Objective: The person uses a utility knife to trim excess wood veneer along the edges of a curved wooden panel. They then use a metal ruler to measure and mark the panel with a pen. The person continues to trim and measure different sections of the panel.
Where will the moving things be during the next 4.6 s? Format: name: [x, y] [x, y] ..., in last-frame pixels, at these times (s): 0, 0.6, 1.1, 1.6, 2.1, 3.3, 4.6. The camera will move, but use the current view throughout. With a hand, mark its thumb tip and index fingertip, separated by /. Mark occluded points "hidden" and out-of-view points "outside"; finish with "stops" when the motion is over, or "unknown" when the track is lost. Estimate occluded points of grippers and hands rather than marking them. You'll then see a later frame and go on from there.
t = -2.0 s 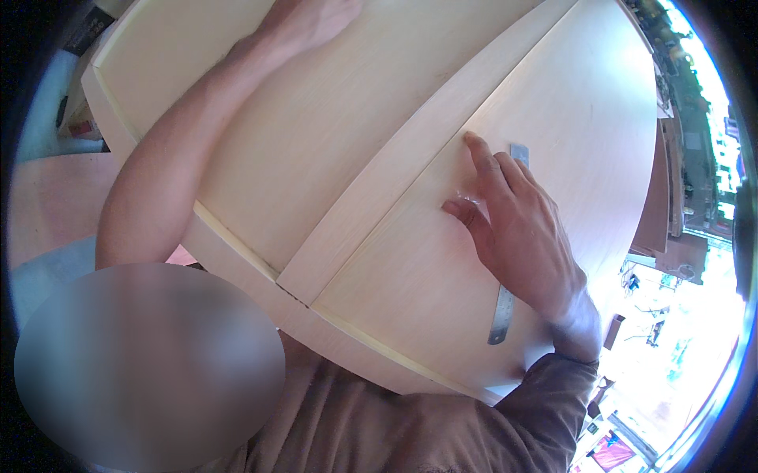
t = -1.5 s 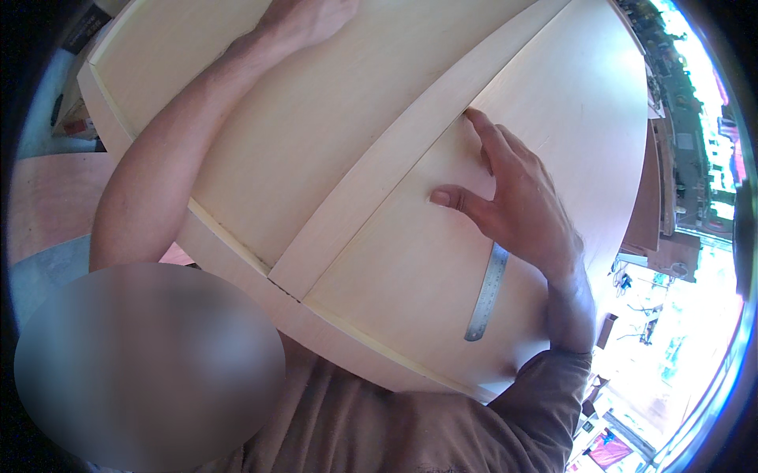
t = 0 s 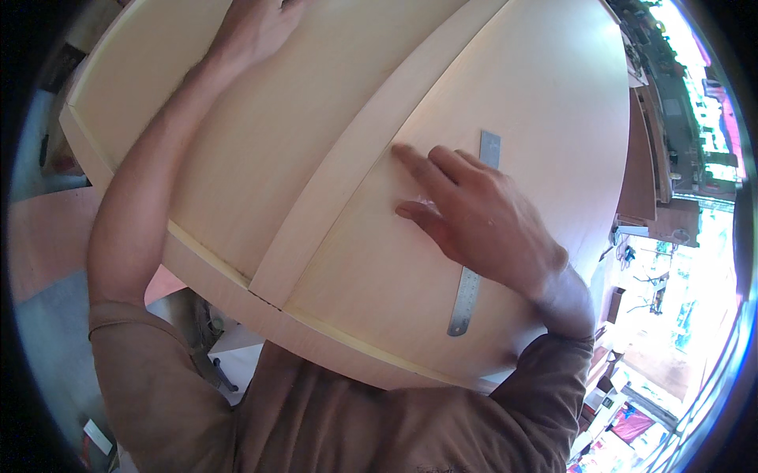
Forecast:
right hand: [411, 209]/[407, 167] [489, 60]/[498, 73] [497, 35]/[485, 17] [519, 37]/[487, 9] [535, 39]/[516, 12] [508, 11]/[509, 3] [551, 35]/[552, 32]

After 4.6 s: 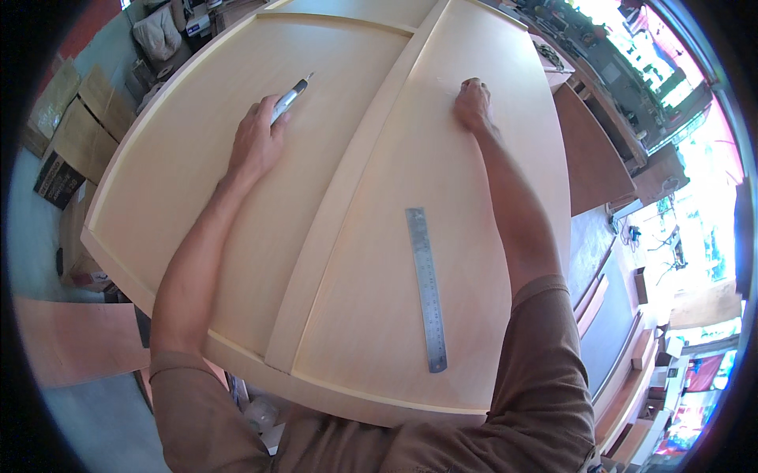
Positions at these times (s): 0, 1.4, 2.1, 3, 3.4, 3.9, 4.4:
steel ruler: [428, 290] [428, 290] [428, 290] [442, 285] [444, 280] [435, 150] [425, 108]
left hand: [285, 113]/[279, 98] [301, 106]/[298, 85] [380, 195]/[379, 187] [327, 286]/[337, 282] [357, 191]/[371, 180] [409, 111]/[415, 96] [401, 80]/[392, 79]
right hand: [465, 89]/[466, 84] [623, 251]/[624, 247] [458, 338]/[467, 341] [425, 334]/[453, 330] [453, 332]/[467, 331] [463, 179]/[466, 187] [451, 119]/[461, 132]

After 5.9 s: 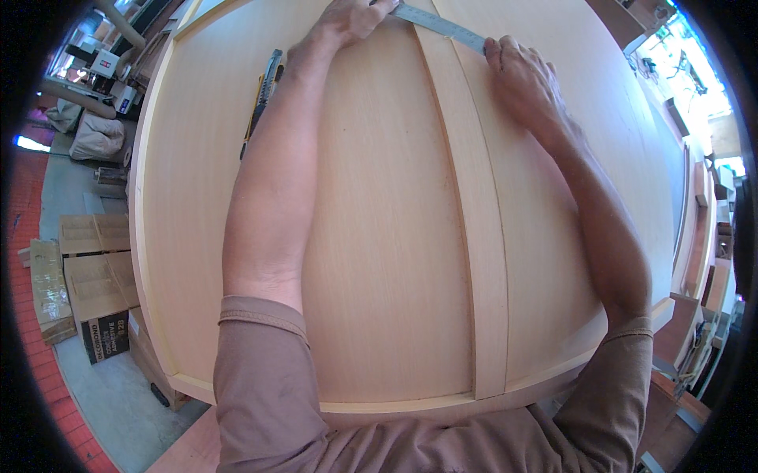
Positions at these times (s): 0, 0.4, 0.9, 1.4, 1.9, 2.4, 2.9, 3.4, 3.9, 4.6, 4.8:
steel ruler: [441, 26] [429, 32] [437, 34] [460, 56] [452, 66] [429, 84] [471, 104] [459, 113] [433, 131] [471, 148] [461, 164]
curled veneer shaving: [449, 38] [452, 50] [445, 55] [448, 58] [457, 73] [462, 99] [459, 101] [464, 120] [476, 157] [453, 149] [450, 157]
left hand: [394, 1]/[383, 8] [386, 4]/[374, 10] [391, 9]/[376, 16] [409, 28]/[391, 36] [398, 31]/[378, 41] [377, 48]/[355, 59] [415, 70]/[394, 81] [407, 71]/[385, 81] [377, 85]/[356, 96] [410, 114]/[387, 132] [399, 119]/[379, 137]
right hand: [487, 41]/[500, 57] [478, 49]/[493, 69] [492, 44]/[499, 59] [521, 67]/[528, 85] [511, 84]/[520, 105] [494, 101]/[505, 124] [541, 116]/[544, 132] [529, 140]/[536, 155] [504, 166]/[515, 182] [551, 173]/[561, 179] [544, 192]/[556, 197]

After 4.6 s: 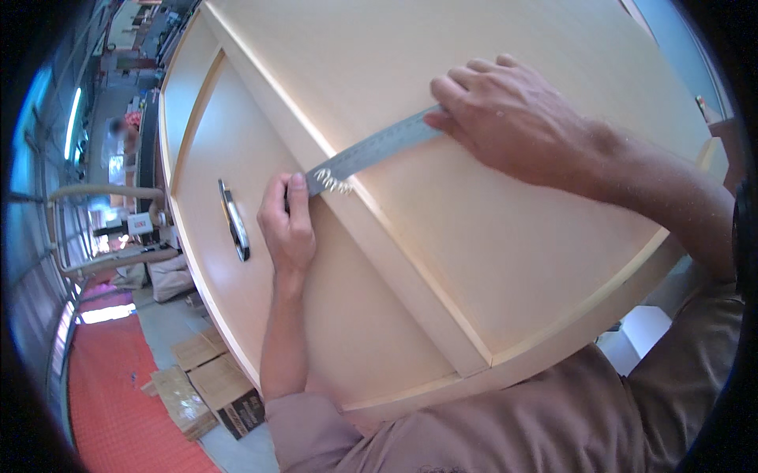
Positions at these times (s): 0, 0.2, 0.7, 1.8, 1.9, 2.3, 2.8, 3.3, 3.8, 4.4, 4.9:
steel ruler: [370, 151] [372, 170] [372, 188] [396, 220] [411, 227] [410, 237] [393, 279] [419, 277] [433, 287] [408, 329] [455, 322]
curled veneer shaving: [332, 181] [327, 193] [338, 208] [373, 250] [371, 249] [363, 260] [432, 307] [394, 284] [389, 297] [466, 335] [415, 328]
left hand: [296, 175]/[301, 193] [292, 185]/[298, 201] [291, 189]/[294, 205] [309, 223]/[310, 238] [321, 228]/[320, 244] [323, 233]/[320, 248] [314, 262]/[308, 275] [334, 273]/[329, 286] [346, 282]/[339, 291] [334, 317]/[327, 325] [370, 323]/[361, 333]
right hand: [437, 121]/[465, 111] [440, 146]/[470, 135] [449, 183]/[486, 178] [471, 215]/[504, 205] [498, 211]/[525, 201] [501, 231]/[524, 220] [504, 280]/[518, 268] [507, 271]/[525, 256] [531, 269]/[537, 260] [509, 314]/[516, 312] [539, 301]/[558, 282]

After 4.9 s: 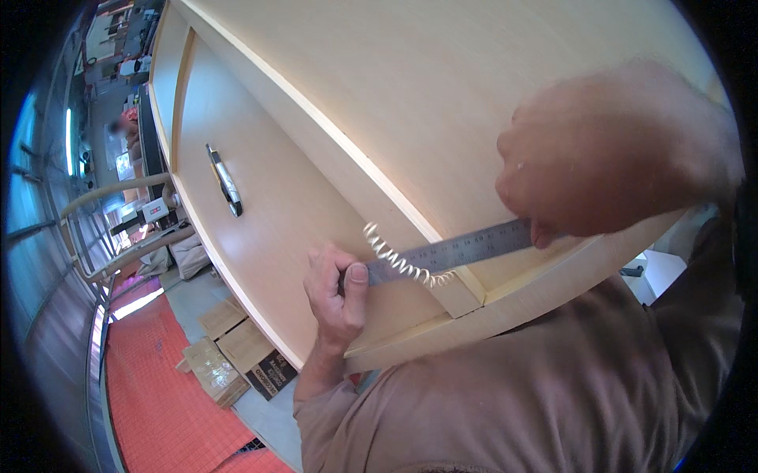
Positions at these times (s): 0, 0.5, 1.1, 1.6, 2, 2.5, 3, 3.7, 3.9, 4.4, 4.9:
steel ruler: [445, 253] [428, 271] [402, 299] [412, 291] [405, 305] [400, 306] [397, 308] [268, 227] [284, 218] [249, 205] [308, 122]
curled veneer shaving: [399, 263] [500, 328] [421, 340] [428, 338] [430, 344] [476, 376] [475, 374] [498, 379] [489, 367] [655, 344] [665, 192]
left hand: [359, 262]/[353, 274] [345, 273]/[340, 285] [329, 300]/[328, 311] [328, 301]/[330, 311] [323, 310]/[324, 318] [319, 310]/[319, 318] [318, 311]/[319, 316] [256, 288]/[272, 298] [262, 284]/[279, 290] [323, 287]/[302, 274] [395, 206]/[338, 196]
right hand: [541, 226]/[564, 203] [520, 235]/[534, 231] [492, 277]/[504, 266] [498, 254]/[512, 239] [498, 271]/[507, 260] [491, 277]/[499, 272] [495, 288]/[490, 268] [516, 330]/[504, 304] [516, 330]/[520, 303] [680, 331]/[672, 319] [664, 202]/[663, 207]

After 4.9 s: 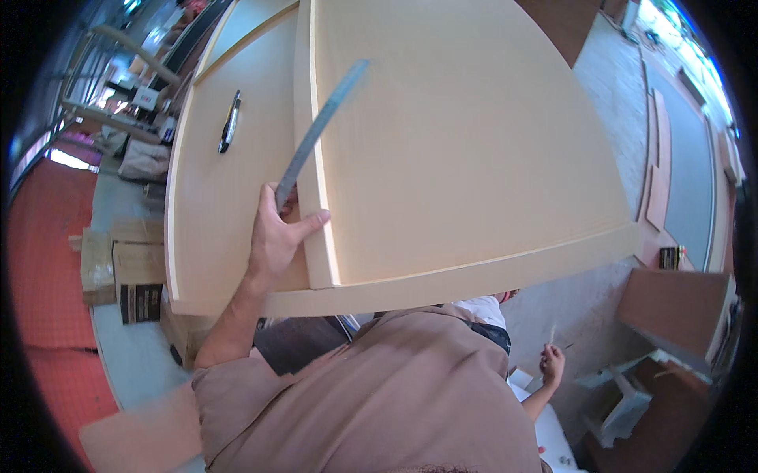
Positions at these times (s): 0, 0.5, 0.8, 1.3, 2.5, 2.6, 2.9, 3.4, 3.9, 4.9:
steel ruler: [315, 130] [278, 108] [275, 118] [265, 140] [309, 106] [306, 103] [296, 89] [317, 74] [325, 74] [325, 60]
curled veneer shaving: [552, 337] [605, 304] [613, 264] [618, 207] hidden hidden hidden hidden hidden hidden
left hand: [325, 212]/[296, 186] [302, 149]/[277, 161] [286, 155]/[269, 163] [268, 178]/[240, 189] [314, 122]/[290, 162] [313, 118]/[288, 157] [286, 101]/[274, 130] [298, 104]/[289, 125] [308, 110]/[298, 112] [306, 96]/[297, 98]
right hand: [546, 344]/[544, 348] [601, 310]/[600, 313] [618, 280]/[617, 282] [619, 211]/[618, 215] [548, 34]/[544, 33] [540, 20]/[535, 19] outside [339, 44]/[320, 45] [353, 37]/[339, 40] [353, 29]/[340, 32]

